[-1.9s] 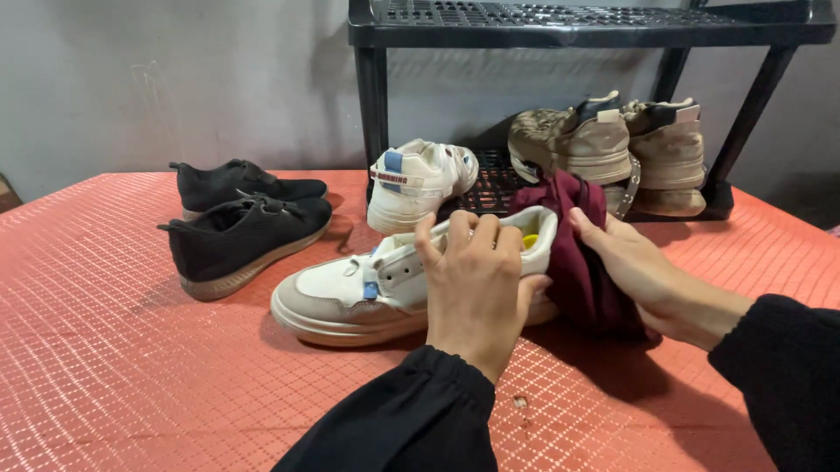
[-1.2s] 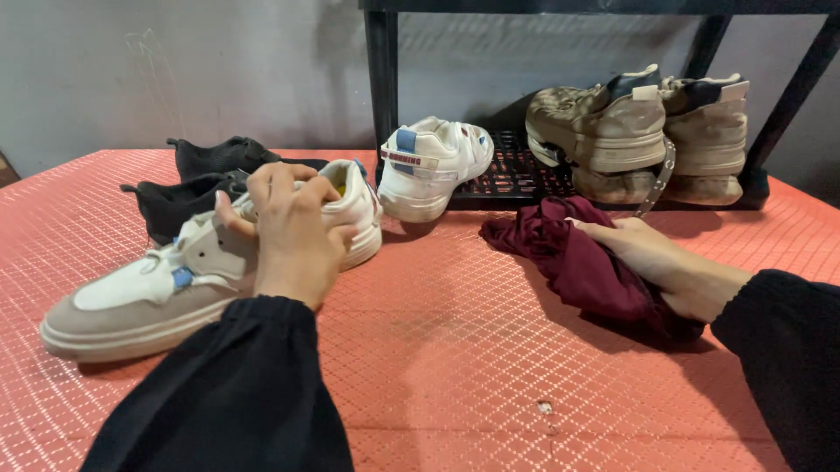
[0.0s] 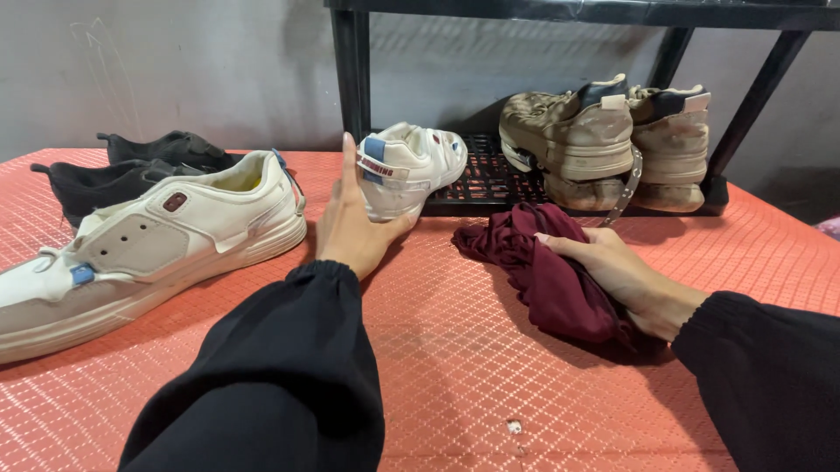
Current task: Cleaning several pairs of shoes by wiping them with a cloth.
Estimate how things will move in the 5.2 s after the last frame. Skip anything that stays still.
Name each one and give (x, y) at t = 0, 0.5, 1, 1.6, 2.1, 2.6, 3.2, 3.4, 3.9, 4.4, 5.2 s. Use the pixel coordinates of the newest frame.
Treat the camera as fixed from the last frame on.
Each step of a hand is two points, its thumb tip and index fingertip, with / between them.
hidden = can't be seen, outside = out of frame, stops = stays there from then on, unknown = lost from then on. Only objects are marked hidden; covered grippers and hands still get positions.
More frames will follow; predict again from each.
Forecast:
white and grey sneaker: (409, 168) (402, 201) (387, 268) (388, 287) (381, 288) (371, 297) (377, 293) (353, 274) (374, 238) (424, 251) (488, 275)
maroon cloth: (551, 275) (554, 271) (519, 266) (613, 154) (527, 219) (505, 244) (572, 244) (519, 266) (534, 314) (507, 322) (619, 253)
left hand: (416, 219)/(338, 134) (410, 250)/(344, 145) (369, 314)/(323, 197) (324, 353)/(303, 208) (326, 349)/(323, 251) (333, 344)/(325, 259) (318, 346)/(324, 255) (337, 328)/(311, 247) (367, 299)/(329, 245) (411, 307)/(403, 241) (455, 324)/(423, 226)
right hand: (543, 236)/(525, 244) (559, 235)/(546, 240) (518, 242)/(524, 207) (685, 60)/(663, 57) (566, 238)/(527, 193) (447, 199)/(419, 183) (569, 219)/(589, 180) (526, 261)/(532, 195) (496, 273)/(459, 256) (463, 290)/(504, 186) (598, 263)/(593, 222)

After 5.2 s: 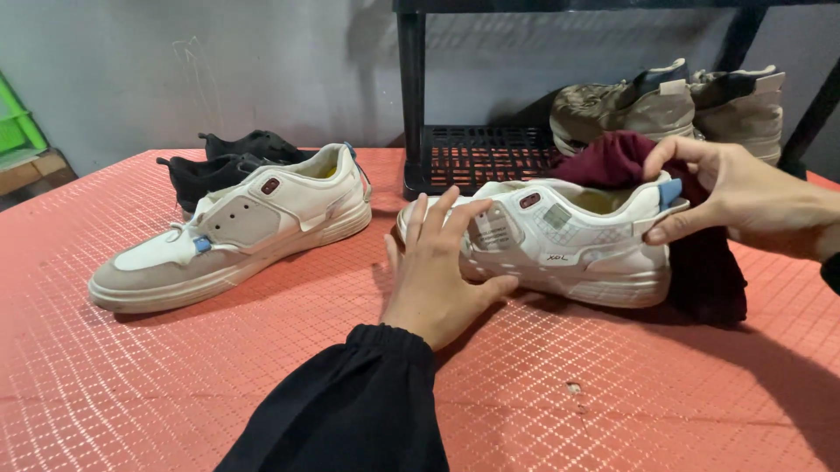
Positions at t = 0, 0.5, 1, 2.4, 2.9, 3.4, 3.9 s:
white and grey sneaker: (545, 243) (526, 221) (521, 222) (526, 224) (517, 255) (418, 280) (319, 265)
maroon cloth: (669, 229) (663, 283) (646, 330) (711, 244) stops
left hand: (511, 289)/(483, 202) (496, 290)/(486, 220) (493, 291)/(486, 220) (485, 271)/(478, 236) (451, 245)/(437, 229) (366, 214)/(381, 229) (267, 191)/(282, 191)
right hand: (647, 240)/(644, 202) (639, 243)/(674, 204) (611, 266)/(606, 256) (616, 225)/(605, 178) (604, 286)/(567, 232) (478, 338)/(424, 225) (396, 296)/(364, 212)

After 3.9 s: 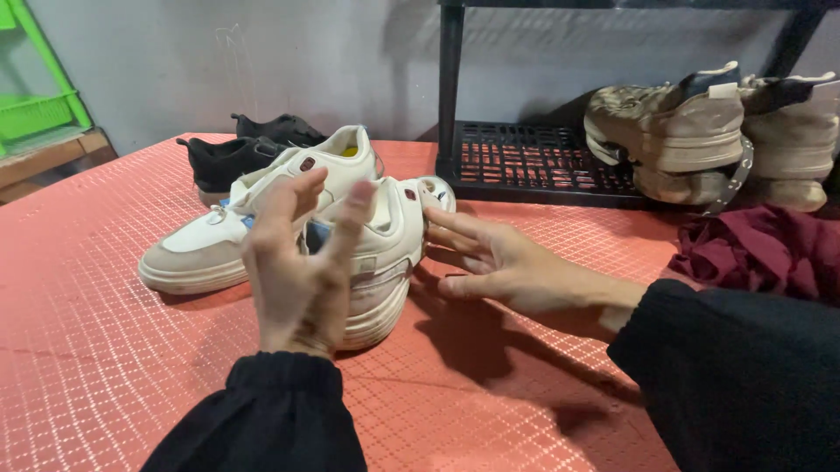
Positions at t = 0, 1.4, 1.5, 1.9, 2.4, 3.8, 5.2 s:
white and grey sneaker: (381, 256) (341, 200) (328, 227) stops
tan sneaker with loose strip: (665, 123) (681, 126) (680, 127) (654, 158) (546, 222) (534, 236) (534, 234)
left hand: (337, 181)/(342, 182) (336, 210)/(283, 165) (355, 212)/(340, 163) (474, 263)/(464, 236) (552, 300)/(489, 200) (518, 338)/(462, 204) (457, 278)/(460, 266)
right hand: (445, 292)/(416, 207) (731, 133)/(742, 55) (720, 141)/(719, 65) (676, 137)/(677, 110) (528, 254)/(516, 212) (591, 260)/(579, 262) (533, 305)/(536, 252)

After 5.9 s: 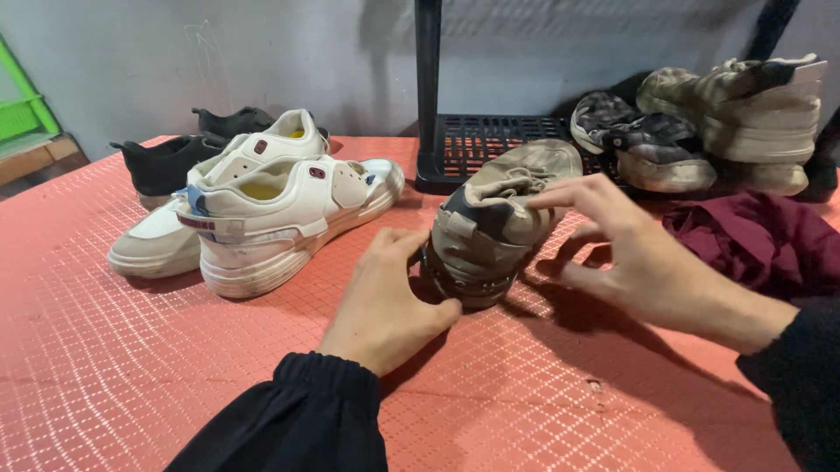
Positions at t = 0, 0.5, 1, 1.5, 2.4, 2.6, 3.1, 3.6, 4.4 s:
maroon cloth: (751, 240) (718, 258) (501, 199) (539, 187) (596, 291) (577, 312) (560, 358) (446, 206) (453, 356)
tan sneaker with loose strip: (499, 219) (505, 211) (494, 246) (546, 260) (500, 208) (494, 205) (528, 208) (526, 268) (532, 218)
left hand: (455, 300)/(442, 239) (510, 297)/(424, 193) (498, 299)/(469, 215) (511, 334)/(504, 209) (490, 286)/(450, 190) (490, 275)/(448, 189) (493, 290)/(448, 177) (394, 205)/(412, 177) (397, 181)/(413, 182)
right hand: (547, 278)/(522, 207) (708, 243)/(702, 232) (529, 218)/(511, 209) (557, 158)/(543, 151) (568, 232)/(543, 228) (535, 244)/(506, 243) (506, 301)/(480, 291) (448, 196)/(445, 99) (553, 384)/(504, 371)

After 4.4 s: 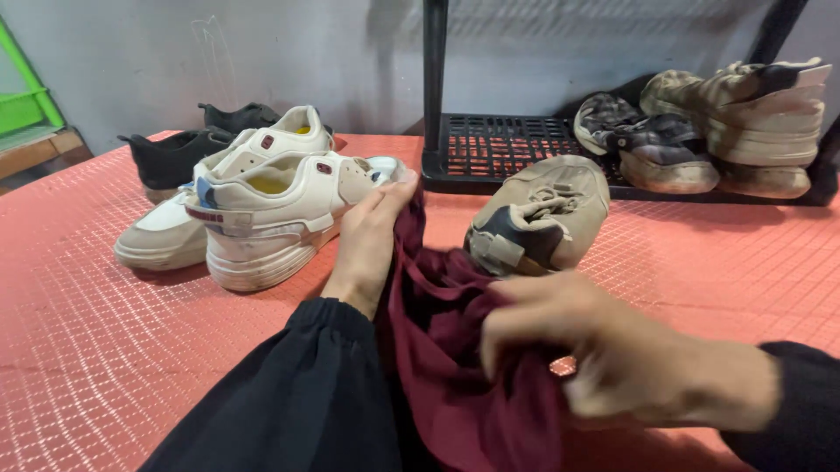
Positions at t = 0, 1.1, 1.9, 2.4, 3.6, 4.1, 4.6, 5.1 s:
maroon cloth: (459, 354) (798, 265) (798, 265) (798, 265) (552, 207) (634, 265) (673, 222) (601, 210)
tan sneaker with loose strip: (541, 216) (458, 238) (379, 262) stops
tan sneaker: (748, 113) (748, 113) (709, 128) (548, 218) (571, 300) (537, 291) (577, 296) (599, 297)
left hand: (404, 178)/(420, 179) (427, 288)/(405, 220) (401, 223)/(395, 191) (584, 347)/(524, 177) (554, 350)/(530, 227) (546, 342)/(514, 209) (545, 349)/(553, 226) (534, 346)/(549, 276)
right hand: (560, 385)/(510, 370) (798, 122)/(802, 49) (721, 121)/(766, 80) (546, 291)/(566, 245) (602, 224)/(597, 197) (625, 263)/(621, 239) (691, 207)/(683, 193) (600, 208)/(585, 198)

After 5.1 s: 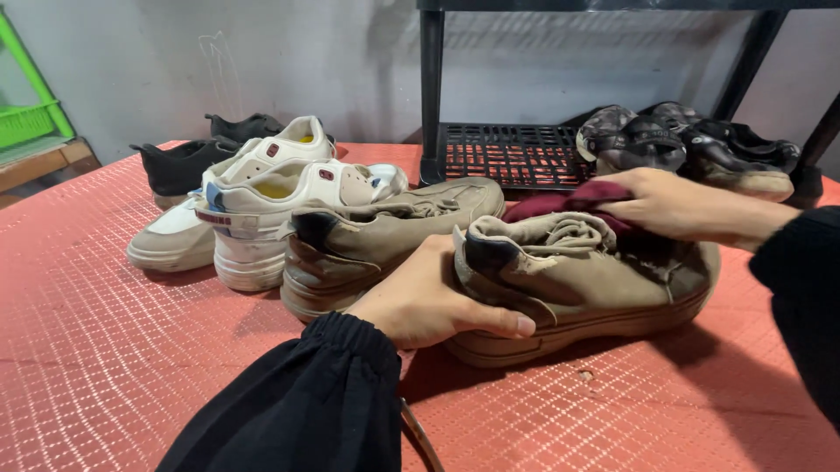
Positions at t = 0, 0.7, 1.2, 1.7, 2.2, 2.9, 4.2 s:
maroon cloth: (591, 210) (738, 271) (708, 265) (730, 244) (775, 209) (832, 267) (608, 305)
tan sneaker: (584, 282) (583, 286) (615, 288) (645, 283) (717, 287) (673, 248) (529, 308)
left hand: (527, 332)/(540, 268) (553, 344)/(554, 249) (615, 361)/(564, 234) (648, 380)/(636, 270) (594, 306)/(585, 234) (578, 316)/(584, 248) (601, 194)/(583, 180)
right hand: (591, 209)/(577, 200) (725, 237)/(712, 252) (688, 242)/(676, 246) (703, 316)/(661, 233) (817, 275)/(804, 238) (826, 208)/(799, 222) (593, 255)/(577, 251)

